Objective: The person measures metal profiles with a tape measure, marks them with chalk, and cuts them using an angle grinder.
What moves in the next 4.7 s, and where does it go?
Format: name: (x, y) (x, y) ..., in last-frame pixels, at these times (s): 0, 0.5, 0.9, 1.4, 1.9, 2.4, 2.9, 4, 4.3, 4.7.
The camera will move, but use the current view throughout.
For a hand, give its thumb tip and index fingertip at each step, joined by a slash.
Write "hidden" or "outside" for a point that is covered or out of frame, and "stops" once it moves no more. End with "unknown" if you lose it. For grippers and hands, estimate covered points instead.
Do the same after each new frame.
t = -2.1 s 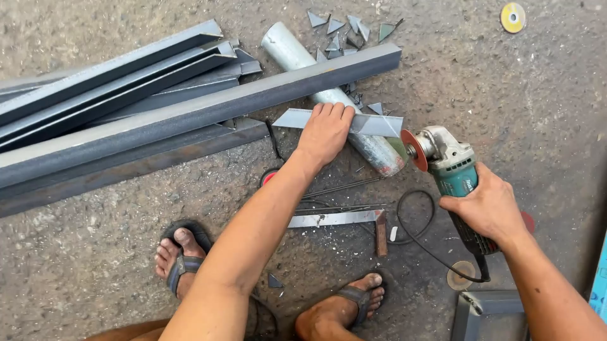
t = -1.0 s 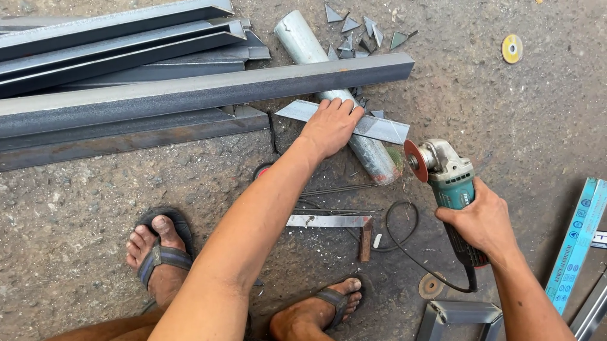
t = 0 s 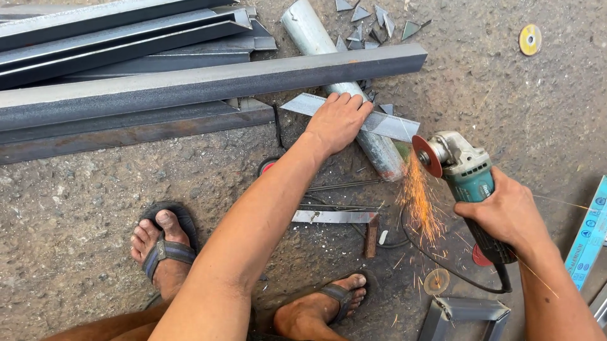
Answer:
teal angle grinder: (470, 185) (470, 181) (467, 178) (468, 176) (465, 181) (478, 184) (467, 178) (471, 158) stops
short mitered steel angle piece: (352, 117) (351, 117) (351, 118) (350, 116) (349, 117) (346, 127) (343, 126) stops
left hand: (352, 115)/(365, 110) (351, 115)/(365, 110) (349, 116)/(363, 113) (349, 115)/(363, 112) (351, 117)/(363, 115) (345, 126)/(352, 124) (339, 127)/(349, 123) stops
right hand: (458, 207)/(480, 195) (459, 207)/(479, 193) (457, 202)/(475, 187) (458, 202)/(476, 188) (454, 208)/(474, 195) (464, 208)/(487, 202) (457, 203)/(476, 190) (458, 185)/(483, 167) stops

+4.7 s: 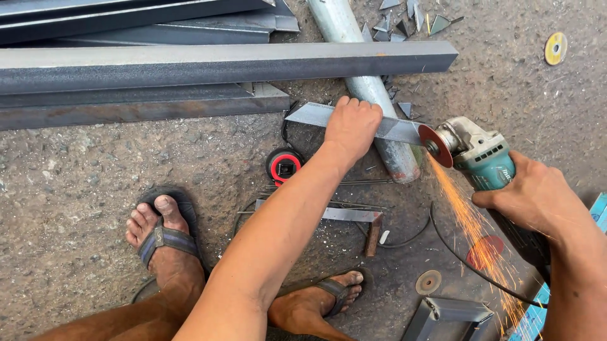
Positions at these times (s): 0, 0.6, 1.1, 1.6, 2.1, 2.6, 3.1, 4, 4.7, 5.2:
teal angle grinder: (491, 170) (490, 167) (487, 164) (484, 157) (482, 153) (477, 147) (488, 166) (494, 172) (492, 176) (492, 178)
right hand: (478, 198)/(500, 182) (474, 194)/(497, 187) (472, 191)/(498, 177) (467, 185)/(495, 169) (464, 181)/(494, 163) (465, 175)/(488, 163) (475, 195)/(496, 179) (482, 206)/(504, 182) (475, 207)/(501, 185) (476, 209)/(501, 184)

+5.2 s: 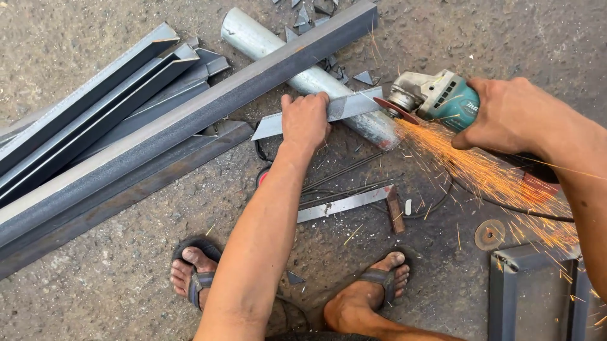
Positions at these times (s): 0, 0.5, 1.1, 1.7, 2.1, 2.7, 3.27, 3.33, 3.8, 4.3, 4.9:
teal angle grinder: (456, 106) (454, 108) (455, 109) (455, 110) (459, 113) (442, 106) (448, 112) (447, 111) (450, 116) (450, 118) (449, 123)
right hand: (452, 145)/(473, 106) (449, 145)/(465, 109) (449, 145)/(470, 112) (449, 146)/(470, 116) (453, 150)/(467, 112) (437, 143)/(456, 109) (440, 147)/(460, 113) (440, 147)/(460, 113) (441, 151)/(461, 109) (444, 152)/(460, 113) (443, 156)/(463, 126)

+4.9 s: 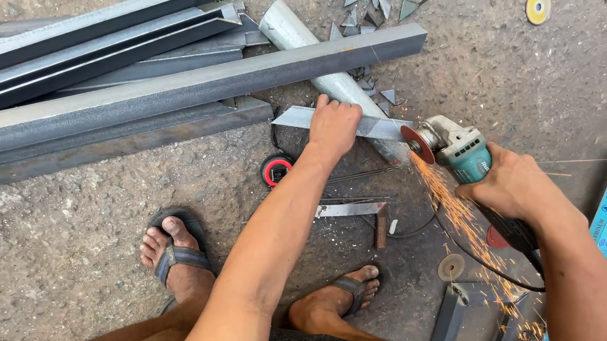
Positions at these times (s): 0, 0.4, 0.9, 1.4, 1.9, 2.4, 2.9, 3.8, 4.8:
teal angle grinder: (469, 163) (501, 156) (478, 150) (472, 144) (467, 141) (469, 144) (470, 143) (462, 134) (466, 147)
right hand: (459, 191)/(479, 169) (487, 184)/(513, 169) (468, 177)/(494, 162) (465, 172)/(488, 157) (458, 170)/(481, 154) (457, 172)/(482, 154) (457, 173)/(482, 150) (449, 166)/(477, 145) (453, 177)/(479, 158)

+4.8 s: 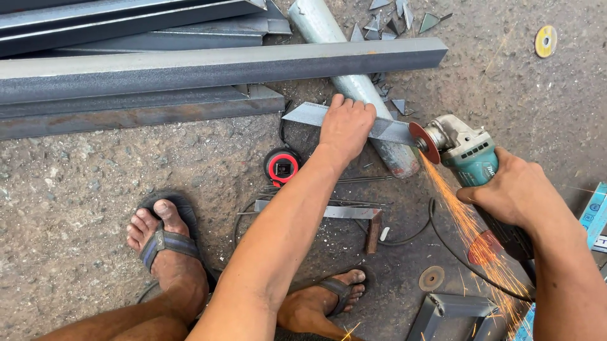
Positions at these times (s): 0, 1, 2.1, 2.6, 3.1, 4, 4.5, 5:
teal angle grinder: (475, 166) (473, 165) (473, 167) (472, 165) (466, 155) (471, 168) (465, 159) (469, 163)
right hand: (460, 194)/(485, 178) (458, 193)/(483, 179) (456, 194)/(485, 179) (458, 192)/(485, 173) (451, 184)/(477, 164) (456, 195)/(482, 179) (452, 187)/(477, 168) (452, 192)/(481, 170)

